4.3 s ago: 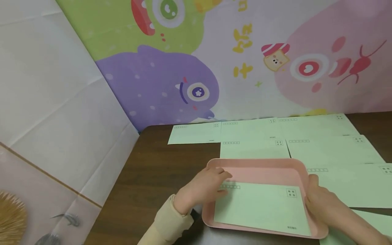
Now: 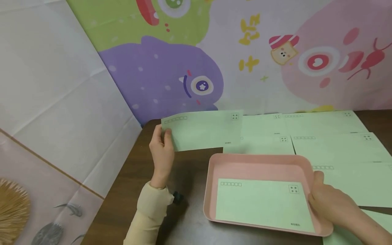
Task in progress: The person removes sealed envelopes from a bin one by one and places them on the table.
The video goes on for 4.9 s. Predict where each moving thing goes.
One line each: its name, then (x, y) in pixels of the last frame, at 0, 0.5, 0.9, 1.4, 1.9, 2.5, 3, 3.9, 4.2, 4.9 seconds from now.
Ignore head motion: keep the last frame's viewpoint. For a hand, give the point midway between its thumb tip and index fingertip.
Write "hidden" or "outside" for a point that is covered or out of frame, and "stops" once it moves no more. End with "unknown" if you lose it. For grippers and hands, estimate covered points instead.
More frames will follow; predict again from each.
pale green envelope: hidden (193, 133) (195, 142) (199, 148) (198, 149) stops
left hand: (169, 127) (164, 127) (168, 133) (170, 138) (172, 139) (172, 137) (177, 131) (228, 179) (230, 191) (227, 184)

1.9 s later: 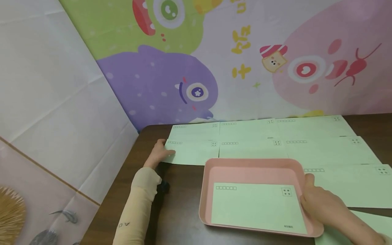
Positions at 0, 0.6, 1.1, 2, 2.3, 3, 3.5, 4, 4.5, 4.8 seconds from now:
pale green envelope: (257, 206) (257, 206) (257, 206) (257, 206) (257, 206) (257, 204) (257, 203) (256, 202) (256, 189) (238, 172)
left hand: (168, 144) (169, 142) (174, 136) (223, 182) (225, 194) (222, 188) (220, 186) (221, 179) (214, 163) (200, 153)

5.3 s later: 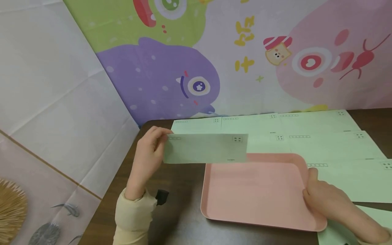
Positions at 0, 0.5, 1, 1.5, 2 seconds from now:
pale green envelope: (205, 148) (175, 136) (166, 161) (181, 171) hidden
left hand: (169, 135) (139, 131) (140, 143) (160, 150) unknown

